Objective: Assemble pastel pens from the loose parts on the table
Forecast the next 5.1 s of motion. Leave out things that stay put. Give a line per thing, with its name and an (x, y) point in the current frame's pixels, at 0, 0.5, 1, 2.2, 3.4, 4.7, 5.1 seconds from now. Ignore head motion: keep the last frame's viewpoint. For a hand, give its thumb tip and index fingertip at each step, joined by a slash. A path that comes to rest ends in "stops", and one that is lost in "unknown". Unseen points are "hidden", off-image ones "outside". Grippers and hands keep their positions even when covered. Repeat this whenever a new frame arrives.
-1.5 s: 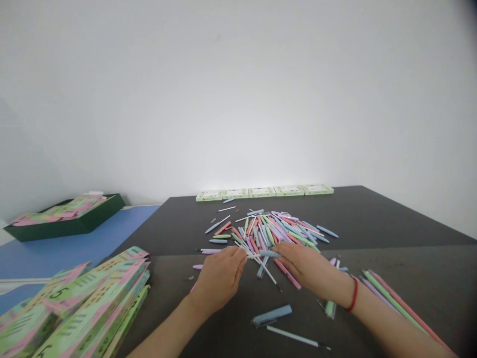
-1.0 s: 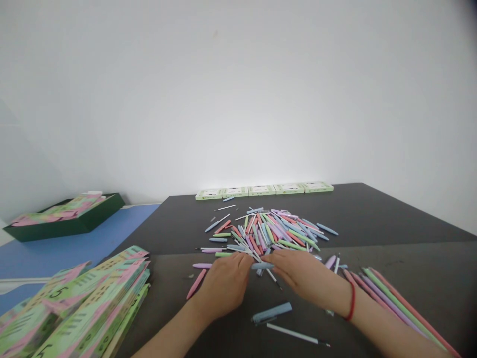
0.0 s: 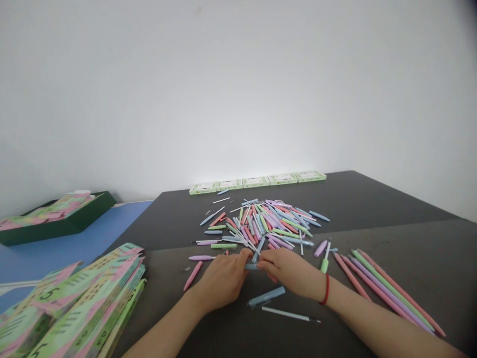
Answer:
light blue pen: (250, 266) (250, 264) (251, 261) (249, 243) (258, 247) (317, 264) (346, 282)
left hand: (244, 269)/(250, 263) (243, 269)/(253, 252) (243, 264)/(244, 267) (240, 244)/(238, 243) (251, 250)/(252, 253) (247, 259)/(257, 263) (257, 275)/(261, 278)
right hand: (260, 263)/(268, 279) (257, 263)/(261, 274) (259, 254)/(264, 269) (263, 246)/(261, 240) (275, 229)/(268, 234) (319, 214)/(324, 241) (342, 284)/(330, 271)

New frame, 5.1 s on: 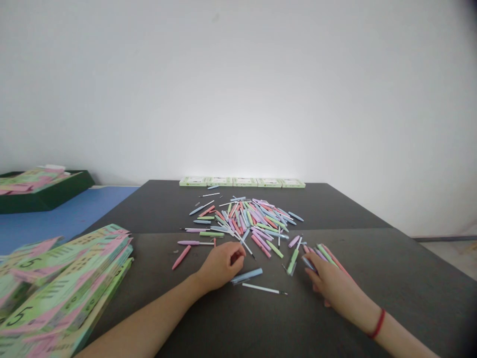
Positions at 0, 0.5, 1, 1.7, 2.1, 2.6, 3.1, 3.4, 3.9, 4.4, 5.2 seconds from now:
light blue pen: (310, 266) (319, 260) (335, 275) stops
light blue pen barrel: (247, 275) (250, 275) (245, 255) (245, 250) (246, 245) (233, 233) (236, 242) (242, 244) (251, 260) (243, 249) (241, 244)
small light blue pen plunger: hidden hidden hidden hidden hidden (260, 269) (266, 255) (260, 259) (257, 256) (254, 253) (259, 249)
left hand: (241, 259)/(244, 261) (249, 281)/(247, 276) (249, 260)/(243, 260) (232, 241)/(236, 244) (237, 236)/(251, 245) (222, 222)/(231, 230) (235, 245)/(240, 237) (241, 259)/(250, 247) (258, 272)/(264, 270) (252, 255)/(248, 257) (249, 250)/(246, 253)
right hand: (307, 269)/(299, 260) (322, 262)/(313, 249) (252, 256)/(251, 259) (252, 257)/(251, 260) (253, 254)/(251, 258) (250, 262)/(245, 256) (263, 251)/(255, 244) (258, 261)/(249, 238) (256, 268)/(248, 237) (257, 255)/(259, 259) (266, 250)/(266, 251)

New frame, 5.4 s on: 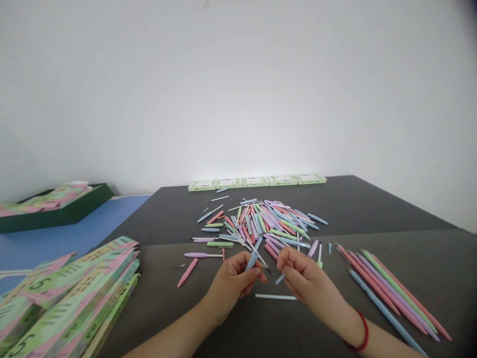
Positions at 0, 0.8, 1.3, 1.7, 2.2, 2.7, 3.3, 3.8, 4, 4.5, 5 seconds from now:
light blue pen barrel: (251, 263) (262, 276) (263, 279) (267, 282) (266, 282) (264, 283) (238, 254) (241, 270) (242, 272) (240, 276) (238, 275)
white ink refill: (278, 296) (278, 296) (278, 296) (278, 296) (278, 296) (278, 296) (278, 296) (302, 318) (296, 324) (277, 289) (267, 297)
left hand: (264, 268)/(259, 270) (271, 282)/(273, 286) (271, 284)/(275, 283) (272, 287)/(279, 287) (274, 288)/(280, 287) (272, 289)/(280, 287) (240, 254)/(240, 270) (243, 273)/(247, 271) (245, 276)/(251, 274) (243, 279)/(249, 276) (240, 281)/(247, 274)
right hand: (283, 269)/(279, 270) (283, 276)/(278, 277) (281, 276)/(274, 275) (281, 279)/(277, 283) (279, 288)/(272, 282) (277, 283)/(269, 283) (299, 257)/(290, 256) (287, 299)/(285, 290) (288, 296)/(284, 294) (289, 281)/(287, 283) (287, 288)/(285, 291)

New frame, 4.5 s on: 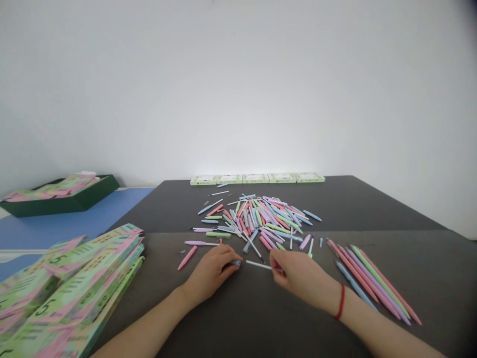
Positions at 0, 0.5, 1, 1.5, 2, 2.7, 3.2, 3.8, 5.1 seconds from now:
light blue pen barrel: (235, 263) (233, 262) (224, 259) stops
white ink refill: (262, 266) (258, 273) (260, 276) (257, 278) (253, 279) (258, 284) (258, 282) (243, 263) (244, 265)
left hand: (237, 266)/(243, 264) (235, 267)/(242, 262) (247, 278)/(254, 283) (250, 282)/(251, 287) (249, 284)/(251, 287) (251, 293)/(252, 290) (253, 291)/(253, 290) (244, 268)/(246, 279) (248, 271)/(250, 286)
right hand: (280, 269)/(278, 271) (277, 275)/(275, 277) (281, 252)/(283, 255) (318, 240)/(314, 240) (300, 246)/(299, 251) (219, 215)/(218, 209) unknown

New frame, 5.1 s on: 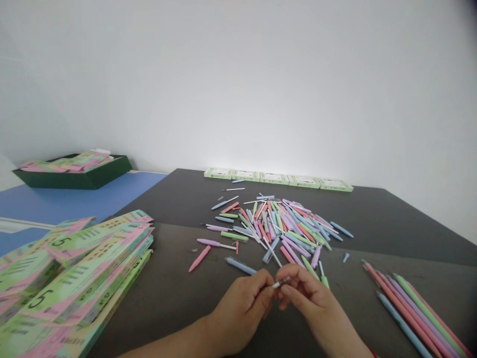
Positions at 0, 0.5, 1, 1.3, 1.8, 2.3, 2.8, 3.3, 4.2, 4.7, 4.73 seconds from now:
light blue pen barrel: (241, 266) (250, 270) (257, 269) (258, 270) (260, 281) (259, 291) (263, 295) (268, 299) (248, 273) hidden hidden
white ink refill: (277, 284) (281, 274) (286, 264) (294, 262) (296, 288) (312, 300) (295, 299) (284, 304) (264, 273) (264, 267) (263, 266)
left hand: (275, 289)/(276, 307) (245, 271)/(259, 265) (256, 272)/(262, 274) (259, 275)/(263, 276) (258, 283)/(269, 282) (255, 292)/(266, 286) (258, 296)/(272, 291) (272, 304)/(280, 307) (253, 272)/(253, 285) (255, 268)/(256, 282) (255, 267)/(256, 281)
right hand: (281, 284)/(278, 282) (301, 259)/(296, 263) (305, 255)/(299, 256) (316, 258)/(310, 256) (309, 298)/(308, 295) (334, 326)/(325, 328) (309, 319)/(303, 325) (297, 313)/(297, 312) (232, 230)/(233, 223) (282, 226)/(283, 242) (287, 230)/(289, 244)

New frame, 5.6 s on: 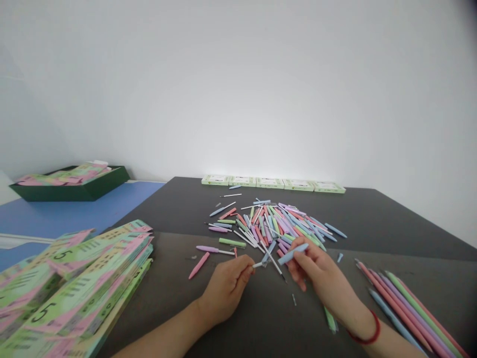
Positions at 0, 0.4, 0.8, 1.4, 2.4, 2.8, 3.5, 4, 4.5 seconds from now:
light blue pen barrel: hidden hidden hidden (257, 283) (263, 296) (260, 290) (259, 291) stops
light blue tapered pen tip section: (293, 254) (296, 261) (287, 269) (277, 281) (270, 299) (270, 291) (277, 295) (274, 294) (269, 295)
left hand: (252, 267)/(252, 281) (253, 270)/(253, 279) (255, 274)/(255, 282) (258, 288)/(262, 285) (262, 301)/(263, 299) (259, 298)/(262, 289) (262, 298)/(265, 288) (260, 296)/(265, 286) (259, 295)/(267, 286)
right hand: (291, 249)/(293, 257) (293, 258)/(295, 264) (283, 270)/(285, 272) (279, 285)/(277, 289) (271, 294)/(277, 314) (274, 293)/(277, 302) (271, 300)/(274, 302) (270, 296)/(272, 304) (271, 297)/(274, 309)

